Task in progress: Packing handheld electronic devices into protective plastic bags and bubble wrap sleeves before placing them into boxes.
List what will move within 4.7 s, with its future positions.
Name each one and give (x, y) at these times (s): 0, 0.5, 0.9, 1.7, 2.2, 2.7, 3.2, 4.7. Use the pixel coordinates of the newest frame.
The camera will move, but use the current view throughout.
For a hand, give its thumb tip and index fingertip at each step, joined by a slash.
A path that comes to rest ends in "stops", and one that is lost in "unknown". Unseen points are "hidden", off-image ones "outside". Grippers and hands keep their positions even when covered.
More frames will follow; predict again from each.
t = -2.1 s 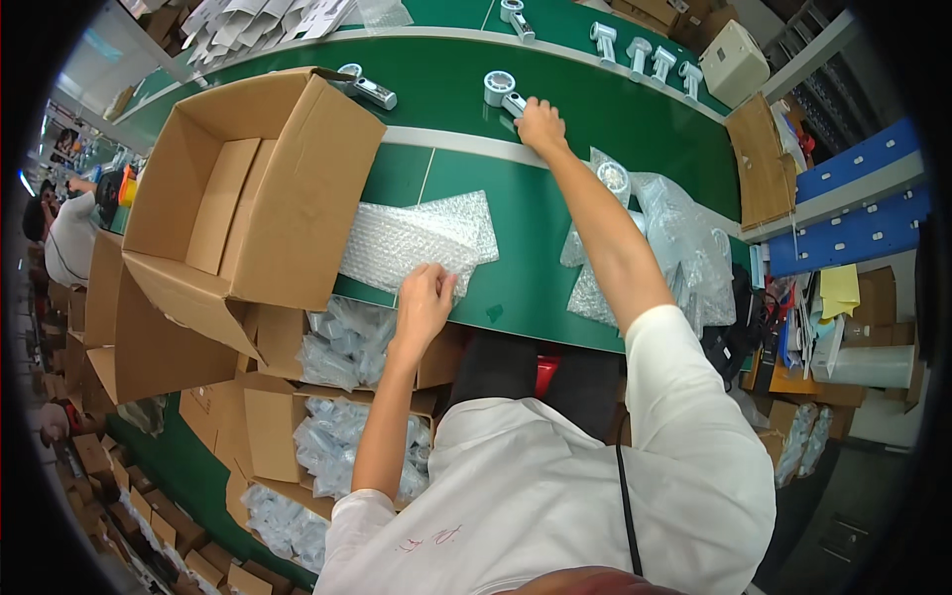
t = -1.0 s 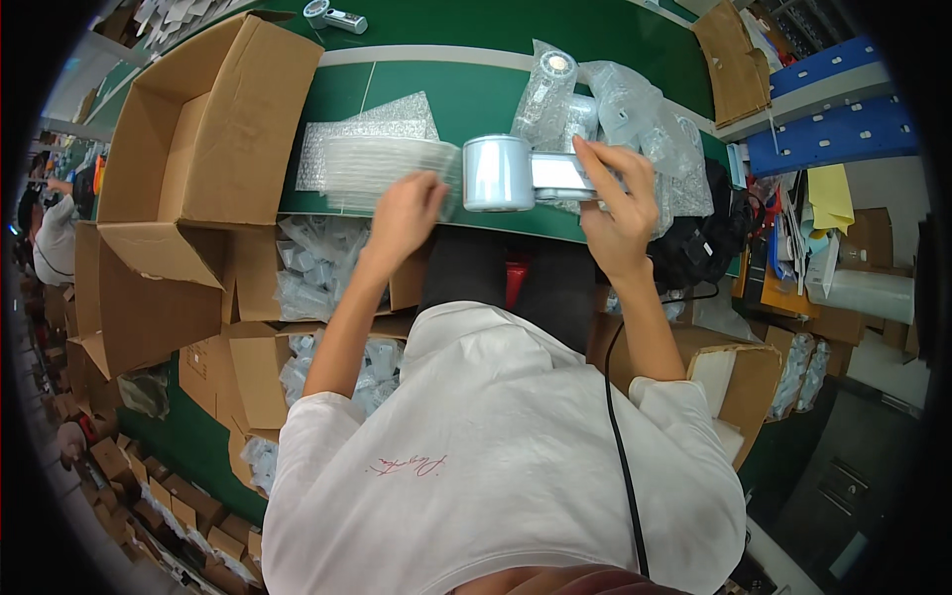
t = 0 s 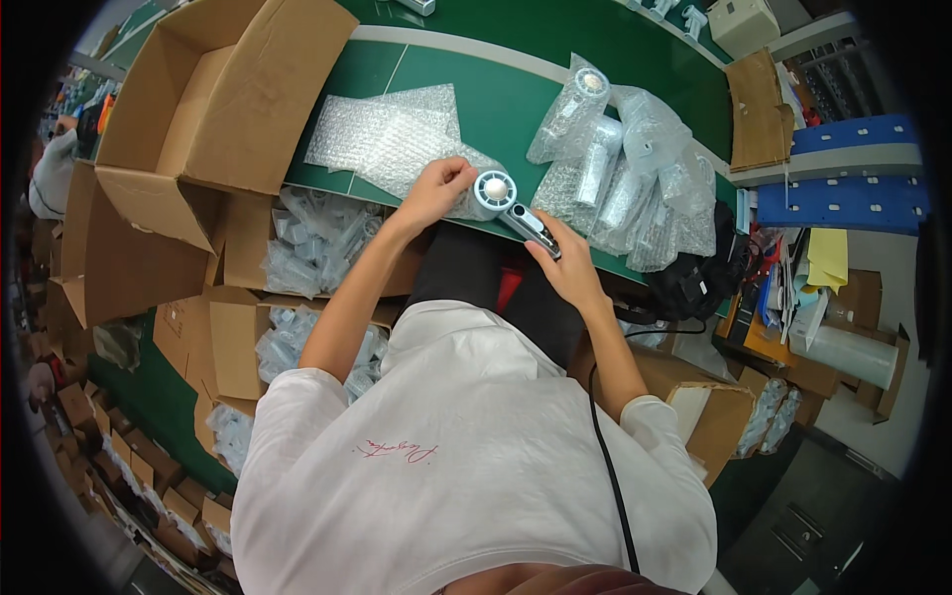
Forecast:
light blue handheld fan: (513, 208) (587, 203) (567, 191) (462, 111) (549, 69) (559, 72) stops
bubble wrap sleeve: (424, 164) (526, 131) (566, 197) (462, 114) (549, 69) (559, 72) stops
light blue handheld fan: (416, 4) (416, 4) (416, 4) (416, 4) (416, 4) outside (421, 2) (538, 188)
bubble wrap sleeve: (354, 131) (354, 131) (354, 131) (354, 131) (354, 131) (316, 99) (330, 127) (486, 127)
left hand: (471, 176)/(465, 188) (549, 227)/(543, 229) (559, 195)/(555, 203) (456, 98)/(454, 108) (426, 173)/(416, 162) (426, 177)/(418, 175) (421, 168)/(410, 173) (516, 190)/(509, 192)
right hand: (537, 243)/(540, 212) (609, 228)/(612, 206) (571, 258)/(587, 212) (491, 71)/(499, 58) (609, 69)/(621, 73) (495, 21)/(502, 7) (504, 87)/(501, 65) (550, 220)/(558, 191)

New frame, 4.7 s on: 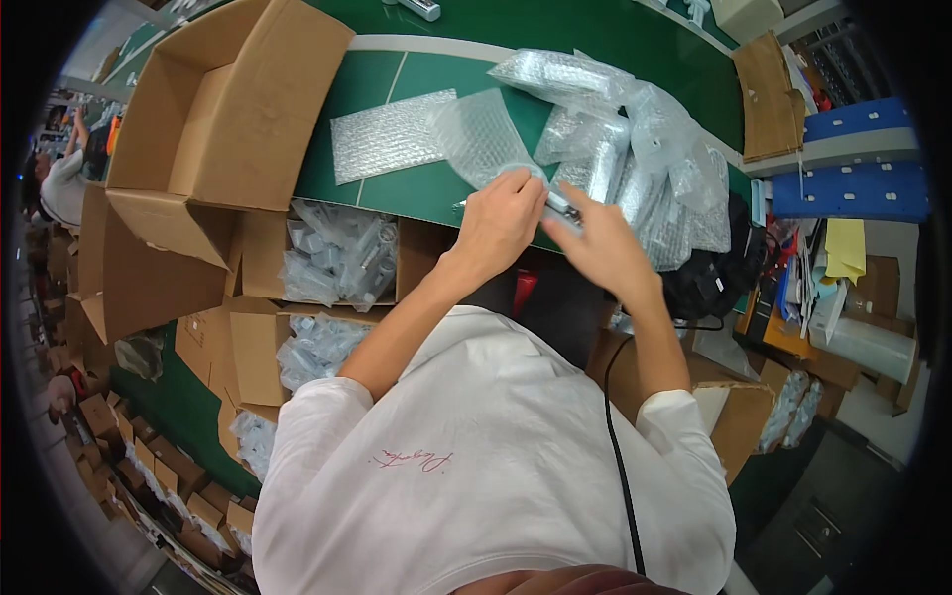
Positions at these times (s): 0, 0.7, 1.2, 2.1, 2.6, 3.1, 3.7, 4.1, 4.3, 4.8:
light blue handheld fan: (544, 196) (551, 184) (566, 221) (506, 104) (503, 125) stops
bubble wrap sleeve: (483, 141) (551, 282) (565, 233) (500, 101) (503, 125) stops
light blue handheld fan: (326, 0) (326, 0) (326, 0) (326, 0) (326, 0) outside (536, 208) (486, 187) (471, 197) (537, 241)
bubble wrap sleeve: (390, 135) (390, 135) (390, 135) (381, 140) (385, 153) (390, 154) (397, 156) (400, 161) (393, 154) (471, 168)
left hand: (526, 196)/(518, 198) (571, 190)/(564, 201) (555, 160)/(543, 175) (451, 121)/(433, 126) (432, 171)/(422, 174) (442, 175)/(429, 185) (448, 179)/(440, 182) (441, 170)/(439, 179) (435, 159)/(436, 168) (497, 223)/(496, 228)
right hand: (562, 225)/(569, 195) (574, 233)/(574, 199) (614, 215)/(626, 204) (541, 103)/(543, 96) (516, 98)/(515, 81) (492, 14)/(490, 22) (580, 201)/(575, 157) (502, 213)/(506, 185) (500, 214)/(505, 183) (539, 241)/(558, 203)

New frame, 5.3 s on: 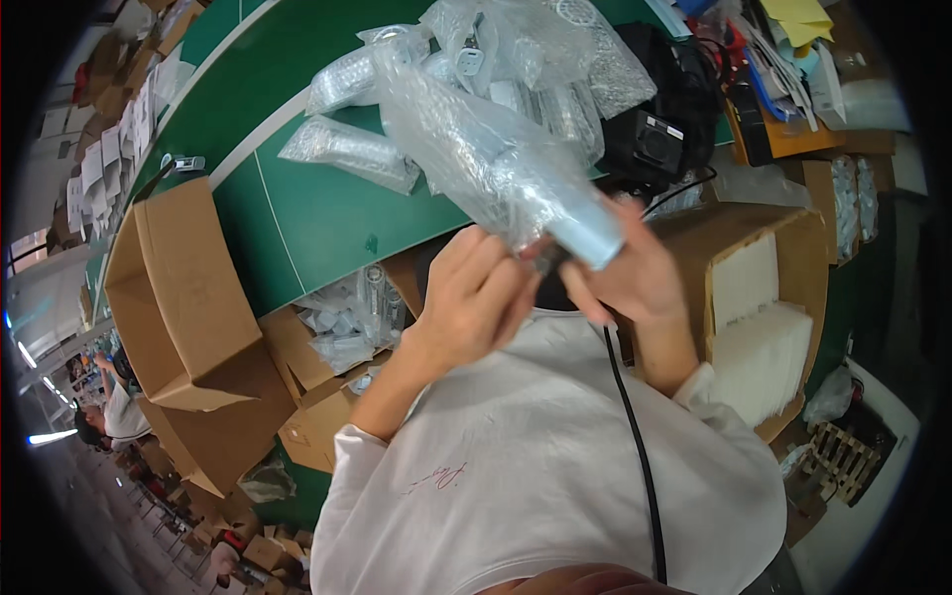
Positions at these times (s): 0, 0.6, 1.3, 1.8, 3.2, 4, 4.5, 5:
light blue handheld fan: (553, 205) (667, 232) (617, 474) (603, 446) hidden hidden hidden hidden
bubble wrap sleeve: (469, 149) (632, 237) (616, 474) (602, 445) hidden hidden hidden hidden
cardboard box of bubble sleeves: (744, 320) (744, 320) (744, 320) (744, 320) (744, 320) (726, 342) (722, 336) (721, 331)
open carton of wrapped fans: hidden hidden (604, 411) (604, 411) (631, 433) (633, 425) (628, 421) (629, 431)
left hand: (513, 262)/(516, 270) (635, 272)/(631, 271) (548, 66)/(613, 50) (525, 33)/(553, 36) (542, 64)/(587, 51) (707, 229)/(728, 206) (679, 201)/(697, 181) (682, 211)/(709, 192)
right hand: (620, 212)/(552, 172) (655, 269)/(658, 247) (624, 499)/(624, 492) (609, 470)/(607, 467) (677, 415)/(669, 393) (658, 412)/(657, 401) (713, 394)/(711, 386) (638, 341)/(618, 331)

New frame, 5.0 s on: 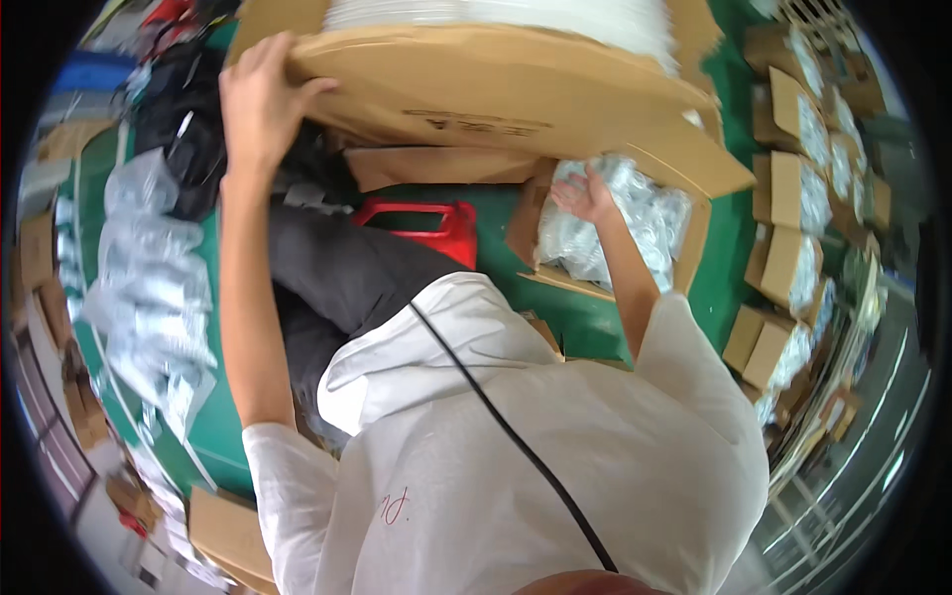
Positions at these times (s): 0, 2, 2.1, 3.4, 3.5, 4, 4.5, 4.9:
light blue handheld fan: (137, 372) (137, 372) (137, 372) (137, 372) (137, 372) (137, 372) (113, 489) (119, 513)
bubble wrap sleeve: (137, 372) (137, 372) (137, 372) (137, 372) (137, 372) (137, 372) (113, 489) (119, 513)
bunch of bubble-wrapped fans: (149, 216) (624, 288) (643, 282) (633, 238) (625, 229) hidden hidden hidden
bubble-wrapped fan: (156, 275) (131, 250) (130, 249) hidden hidden hidden hidden hidden
pair of bubble-wrapped fans: (164, 320) (164, 320) (164, 320) (164, 320) (164, 320) (164, 320) (157, 307) (140, 327)
right hand: (586, 163)/(565, 177) (677, 257)/(683, 245) (677, 252)/(683, 244) (661, 229)/(676, 209) (654, 192)/(666, 174) (248, 289)/(205, 269) (226, 239)/(204, 239) (164, 235)/(159, 232)

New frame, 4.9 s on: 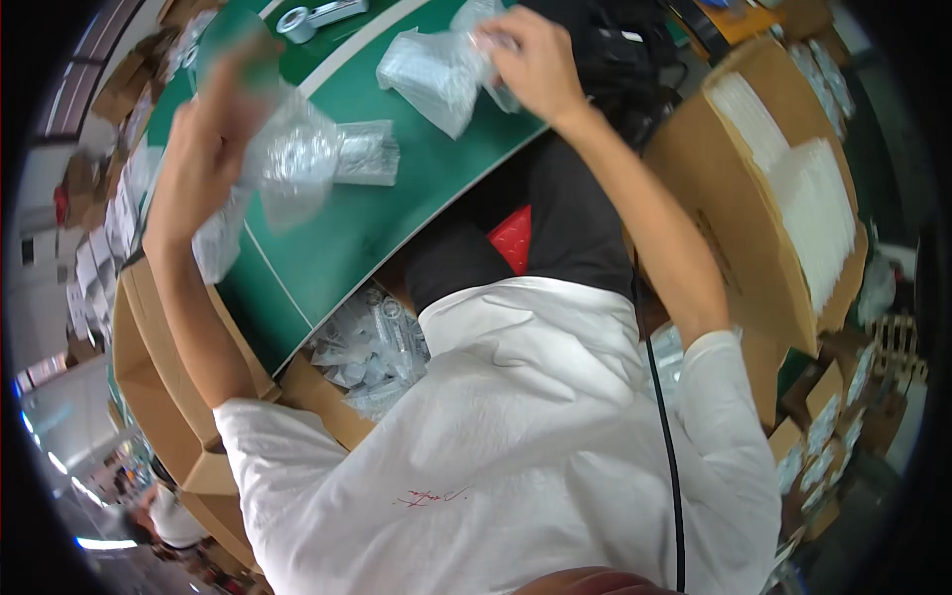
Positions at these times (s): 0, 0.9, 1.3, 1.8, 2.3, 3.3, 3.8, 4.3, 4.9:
light blue handheld fan: (290, 156) (338, 164) (386, 74) (770, 428) (660, 354) hidden hidden hidden hidden
bubble wrap sleeve: (290, 156) (338, 164) (386, 74) (770, 428) (660, 354) hidden hidden hidden hidden
light blue handheld fan: (354, 153) (354, 153) (388, 90) (738, 434) (652, 360) hidden hidden hidden hidden
bubble wrap sleeve: (354, 153) (354, 153) (387, 90) (738, 434) (652, 360) hidden hidden hidden hidden
pair of bubble-wrapped fans: (454, 71) (731, 428) (719, 398) hidden hidden hidden hidden hidden hidden
left hand: (252, 110)/(272, 57) (316, 108)/(325, 100) outside (753, 418)/(765, 414) (669, 394)/(670, 395) (367, 167)/(366, 147) (383, 215)/(363, 187) (390, 226)/(372, 194) (381, 219)/(367, 192)
right hand: (483, 49)/(476, 39) (754, 436)/(759, 428) (716, 401)/(715, 400) (715, 406)/(723, 378) (679, 367)/(680, 351) (645, 368)/(639, 367) (792, 137)/(780, 127) (706, 11)/(703, 21) (686, 25)/(690, 26)

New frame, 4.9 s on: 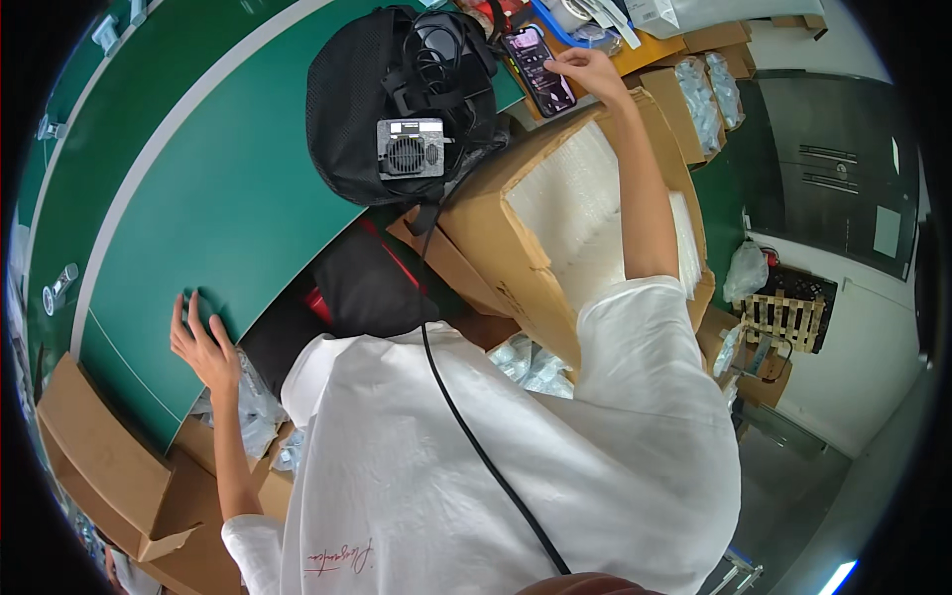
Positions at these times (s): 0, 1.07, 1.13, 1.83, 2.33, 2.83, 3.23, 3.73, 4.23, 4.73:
light blue handheld fan: hidden hidden hidden hidden outside (234, 50) (260, 87) (274, 119) stops
light blue handheld fan: (59, 289) (59, 289) (59, 289) (59, 289) (82, 246) (79, 241) (204, 186) (229, 177) (222, 181) (218, 183)
left hand: (212, 319)/(196, 295) (210, 323)/(195, 299) (211, 323)/(195, 299) (81, 202)/(53, 217) (102, 194)/(79, 214) (105, 214)/(90, 221) (257, 214)/(234, 193) (282, 214)/(262, 177) (268, 220)/(255, 186) (265, 221)/(252, 188)
right hand: (546, 68)/(553, 66) (548, 65)/(555, 68) (549, 63)/(555, 68) (481, 2)/(490, 8) outside (243, 67)/(255, 45) (283, 133)/(261, 98) (623, 216)/(638, 174) (606, 358)/(624, 307) (595, 348)/(618, 294)

